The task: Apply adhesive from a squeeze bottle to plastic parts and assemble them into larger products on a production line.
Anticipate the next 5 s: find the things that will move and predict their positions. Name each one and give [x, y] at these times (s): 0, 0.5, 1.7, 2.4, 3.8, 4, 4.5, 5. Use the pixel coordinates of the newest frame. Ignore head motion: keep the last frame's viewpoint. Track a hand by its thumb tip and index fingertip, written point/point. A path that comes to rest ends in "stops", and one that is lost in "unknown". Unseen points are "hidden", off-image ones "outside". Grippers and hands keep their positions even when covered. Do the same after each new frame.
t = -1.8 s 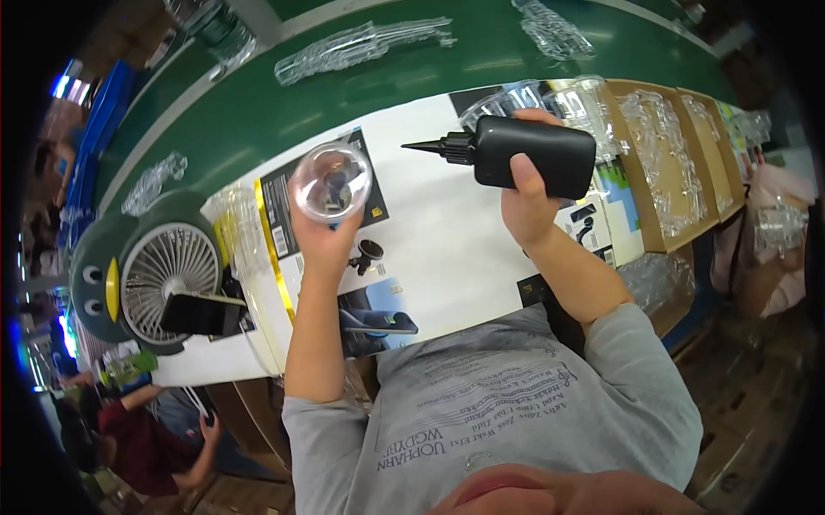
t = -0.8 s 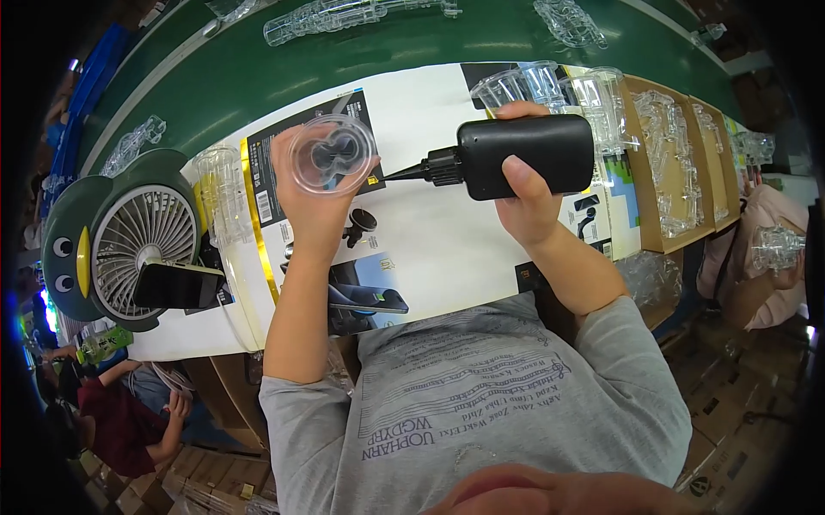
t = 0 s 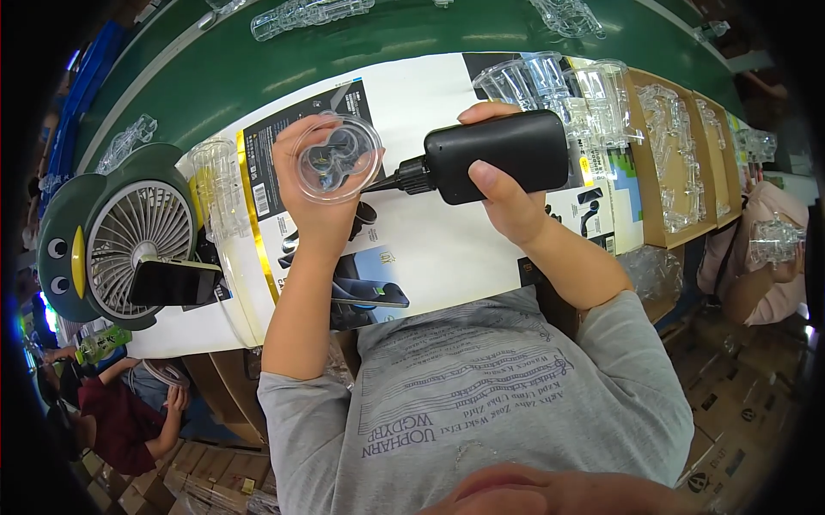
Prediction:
black glue squeeze bottle: [490, 158] [494, 153] [512, 137] [524, 131] [526, 134] [519, 137] [526, 135] [528, 132]
left hand: [380, 154]/[326, 125] [376, 155]/[320, 130] [379, 159]/[321, 134] [380, 161]/[336, 130] [374, 166]/[316, 129] [371, 166]/[315, 128] [375, 168]/[316, 128] [377, 173]/[326, 126]
right hand: [470, 175]/[462, 117] [479, 163]/[469, 111] [502, 141]/[489, 93] [518, 127]/[510, 81] [516, 133]/[504, 92] [506, 143]/[493, 94] [514, 137]/[501, 90] [516, 135]/[503, 87]

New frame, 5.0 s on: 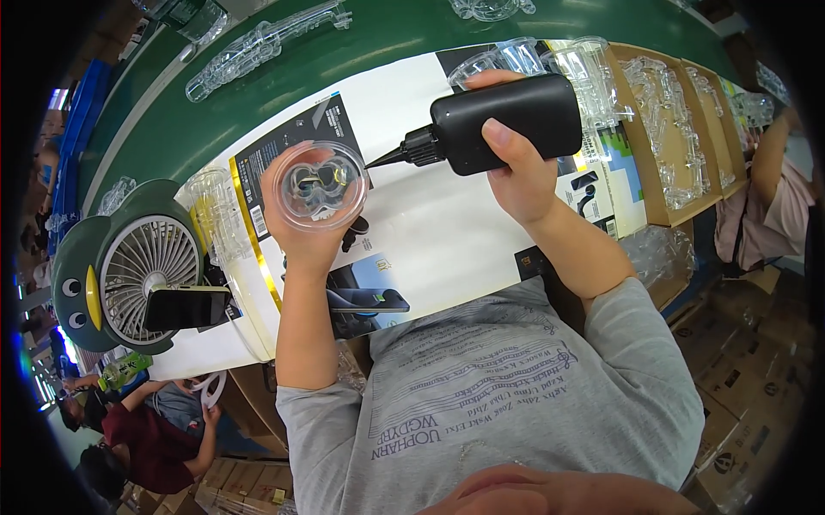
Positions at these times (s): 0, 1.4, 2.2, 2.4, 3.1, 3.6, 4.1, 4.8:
black glue squeeze bottle: [499, 126] [512, 122] [516, 122] [515, 121] [511, 130] [509, 137] [523, 103] [513, 129]
clear plastic robot legs: [321, 184] [342, 207] [364, 216] [370, 216] [388, 224] [393, 222] [319, 166] [325, 196]
left hand: [361, 185]/[304, 147] [376, 211]/[341, 168] [392, 219]/[367, 180] [395, 220]/[374, 184] [407, 228]/[387, 192] [404, 231]/[385, 184] [353, 191]/[301, 127] [356, 187]/[325, 144]
right hand: [485, 131]/[468, 84] [500, 131]/[478, 78] [504, 132]/[481, 78] [505, 131]/[482, 76] [498, 144]/[474, 87] [497, 147]/[474, 93] [531, 84]/[495, 49] [504, 134]/[482, 76]

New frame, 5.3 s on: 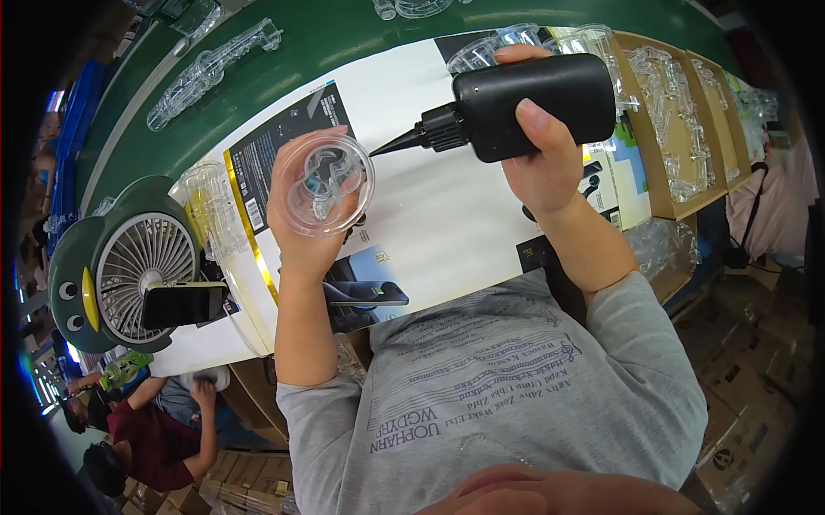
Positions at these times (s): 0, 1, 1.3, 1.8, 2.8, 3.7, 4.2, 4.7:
black glue squeeze bottle: [525, 109] [522, 110] [524, 111] [527, 110] [529, 110] [522, 116] [511, 119] [414, 103]
clear plastic robot legs: [327, 184] [332, 190] [335, 192] [344, 196] [351, 202] [373, 207] [381, 207] [266, 166]
left hand: [356, 177]/[327, 137] [358, 184]/[332, 145] [365, 183]/[338, 146] [370, 187]/[350, 150] [373, 194]/[359, 153] [388, 198]/[379, 162] [392, 195]/[384, 161] [298, 151]/[264, 130]
right hand: [519, 109]/[502, 51] [515, 109]/[499, 55] [513, 115]/[489, 56] [518, 111]/[500, 55] [518, 111]/[501, 57] [512, 125]/[482, 64] [503, 123]/[481, 66] [418, 123]/[395, 71]

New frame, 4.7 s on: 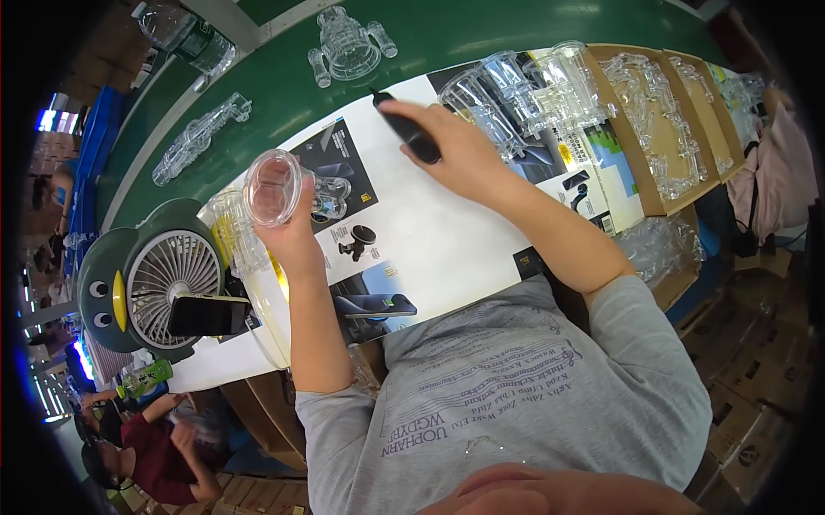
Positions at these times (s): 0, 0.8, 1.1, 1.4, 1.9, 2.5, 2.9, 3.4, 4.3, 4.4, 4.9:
black glue squeeze bottle: [410, 133] [399, 126] [395, 123] stops
clear plastic robot legs: [286, 189] [416, 133] [377, 130] [361, 163] [375, 132] [403, 95] [405, 137] [398, 148] [402, 149] [403, 148] [407, 193]
clear plastic robot torso with arms: [349, 48] [349, 48] [349, 48] [307, 63] [280, 31] [233, 91] [194, 104] [240, 87] [263, 77] [269, 72] [316, 195]
left hand: [313, 177]/[283, 159] [438, 185]/[431, 89] [291, 14]/[294, 19] [317, 36]/[291, 30] [254, 14]/[242, 23] [144, 112]/[170, 65] [117, 162]/[136, 86] [125, 168]/[147, 66] [137, 172]/[162, 58] [139, 173]/[165, 55] [194, 347]/[134, 104]
right hand: [415, 150]/[391, 106] [388, 193]/[388, 136] [377, 170]/[394, 112] [384, 173]/[404, 125] [382, 173]/[399, 119] [395, 144]/[397, 85] [407, 184]/[409, 117] [399, 187]/[397, 118] [400, 185]/[400, 117] [401, 185]/[400, 116] [391, 228]/[381, 163]

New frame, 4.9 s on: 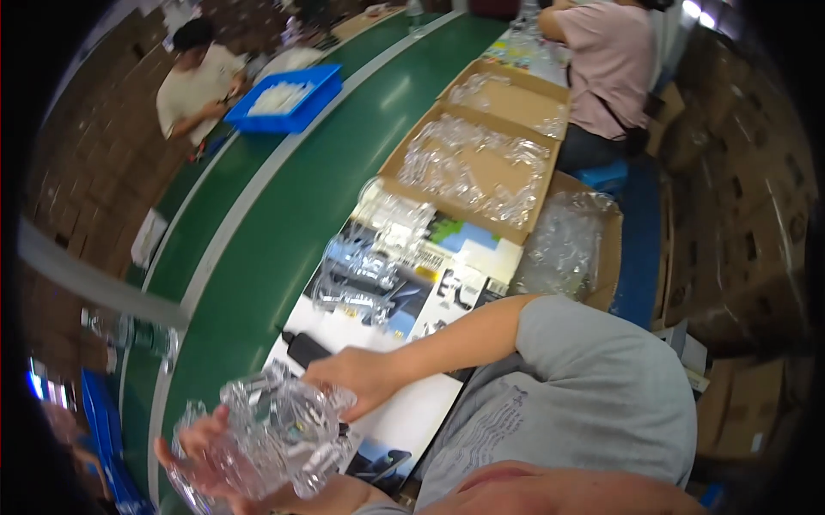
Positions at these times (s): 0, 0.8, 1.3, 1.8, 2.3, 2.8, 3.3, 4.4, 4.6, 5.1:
clear plastic robot legs: [322, 402] [321, 402] [322, 409] [320, 415] [319, 396] [320, 368] [326, 368] [280, 354] [245, 386] [199, 363]
clear plastic robot torso with arms: [264, 440] [271, 433] [281, 437] [281, 441] [267, 434] [291, 409] [303, 407] [251, 428] [218, 404] [219, 300]
left hand: outside/[158, 429] [245, 503]/[192, 439] [180, 471]/[152, 426] [246, 503]/[187, 461] [248, 482]/[183, 418] [318, 438]/[234, 408] [335, 426]/[251, 397] [300, 460]/[206, 450] [236, 387]/[180, 392] [243, 282]/[223, 256]
right hand: [345, 417]/[307, 384] [341, 418]/[304, 383] [337, 421]/[300, 390] [340, 424]/[303, 394] [330, 412]/[299, 379] [324, 378]/[310, 346] [320, 371]/[306, 341] [316, 365]/[289, 330] [316, 363]/[289, 349] [315, 378]/[298, 377]

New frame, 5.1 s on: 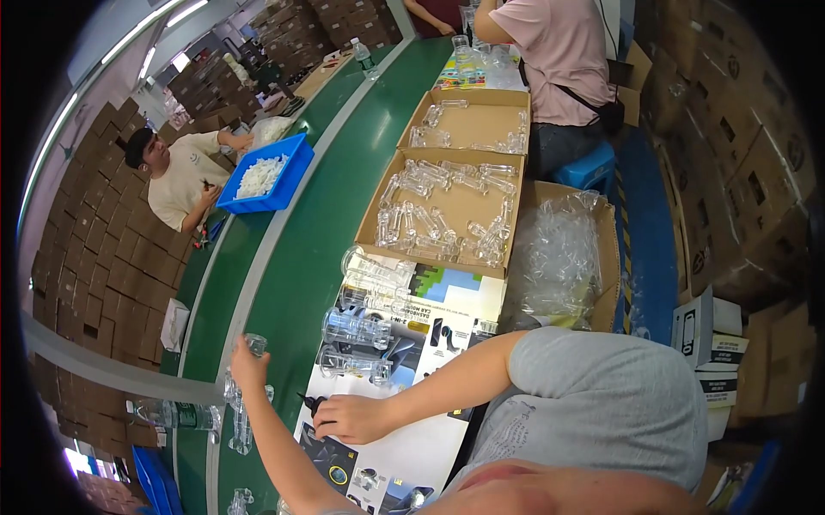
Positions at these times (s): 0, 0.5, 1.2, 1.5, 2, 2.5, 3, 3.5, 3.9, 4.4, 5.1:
clear plastic robot legs: [241, 431] [255, 421] [252, 428] stops
clear plastic robot torso with arms: [247, 377] [267, 364] [262, 381] stops
clear plastic robot legs: [357, 331] [357, 331] [357, 331] [358, 336] [305, 352] [240, 478] outside outside outside outside outside
left hand: [267, 357]/[244, 337] [284, 346]/[265, 329] [318, 302]/[303, 296] [329, 322]/[323, 325] [265, 364]/[263, 359] [205, 480]/[199, 449] outside/[193, 482] outside outside unknown
right hand: [340, 434]/[323, 435] [338, 439]/[331, 441] [345, 438]/[346, 437] [349, 445]/[348, 442] [346, 437]/[347, 440] [348, 436]/[332, 445] [368, 486]/[310, 486] outside unknown

